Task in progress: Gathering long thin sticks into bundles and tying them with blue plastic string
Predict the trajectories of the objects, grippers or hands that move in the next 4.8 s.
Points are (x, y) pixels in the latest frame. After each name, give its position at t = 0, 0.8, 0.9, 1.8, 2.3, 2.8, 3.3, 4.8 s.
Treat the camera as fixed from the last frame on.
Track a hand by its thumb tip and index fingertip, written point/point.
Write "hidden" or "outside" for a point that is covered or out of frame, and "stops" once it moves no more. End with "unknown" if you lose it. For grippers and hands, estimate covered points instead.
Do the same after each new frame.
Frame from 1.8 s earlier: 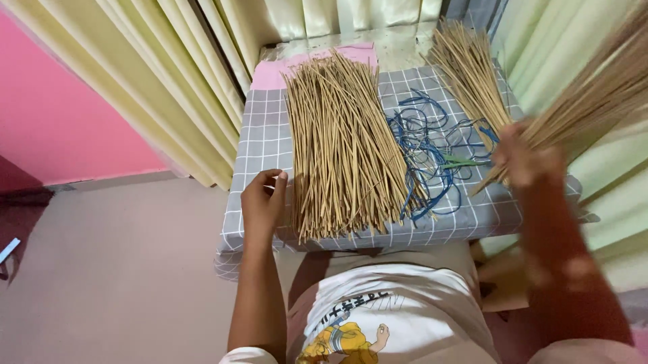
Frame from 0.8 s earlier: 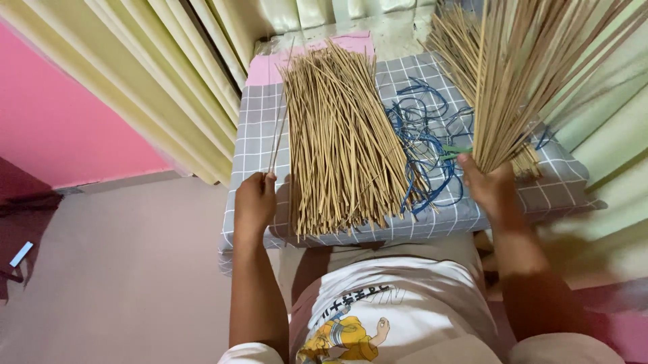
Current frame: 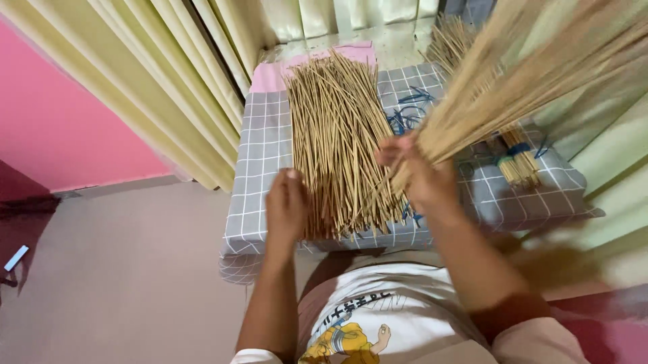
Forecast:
bundle of long thin sticks: (506, 81) (450, 56) (389, 53) (200, 150) (188, 153) (192, 178) (190, 177) (187, 213)
left hand: (293, 173)/(307, 178) (340, 177)/(318, 149) (365, 184)/(332, 138) (266, 143)/(289, 165) (306, 166)/(319, 196) (302, 173)/(320, 207) (300, 184)/(307, 211) (341, 187)/(353, 169)
right hand: (407, 137)/(404, 138) (425, 147)/(439, 158) (402, 144)/(419, 145) (379, 155)/(359, 133) (342, 206)/(348, 196) (346, 206)/(346, 173) (342, 225)/(342, 213) (363, 227)/(349, 206)

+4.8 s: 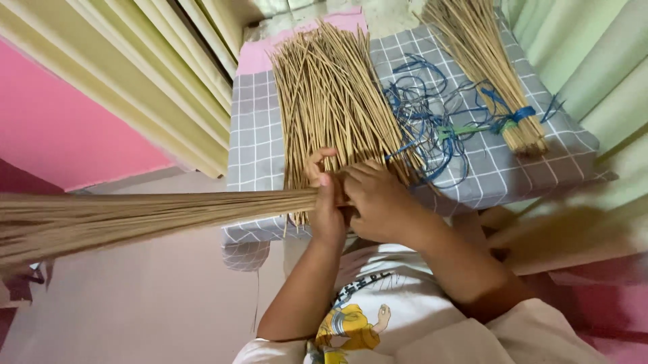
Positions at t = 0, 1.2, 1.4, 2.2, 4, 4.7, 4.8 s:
bundle of long thin sticks: (167, 214) (168, 210) (173, 205) (173, 180) (200, 164) (238, 158) (239, 158)
left hand: (325, 174)/(339, 152) (300, 207)/(300, 221) (294, 216)/(294, 226) (330, 178)/(325, 191) (304, 131)/(296, 138) (348, 138)/(337, 136) (340, 130)/(335, 134)
right hand: (356, 211)/(341, 190) (343, 238)/(345, 235) (324, 232)/(363, 246) (348, 213)/(349, 204) unknown

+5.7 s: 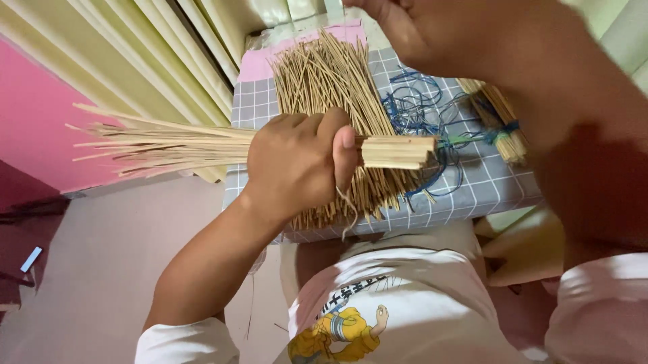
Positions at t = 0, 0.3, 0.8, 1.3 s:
bundle of long thin sticks: (243, 148) (217, 122) (257, 147) (275, 154)
thin tan string: (346, 201) (304, 151) (345, 168) (332, 202)
left hand: (346, 122)/(339, 132) (306, 86)/(307, 114) (350, 127)/(338, 142) (335, 143)/(335, 159)

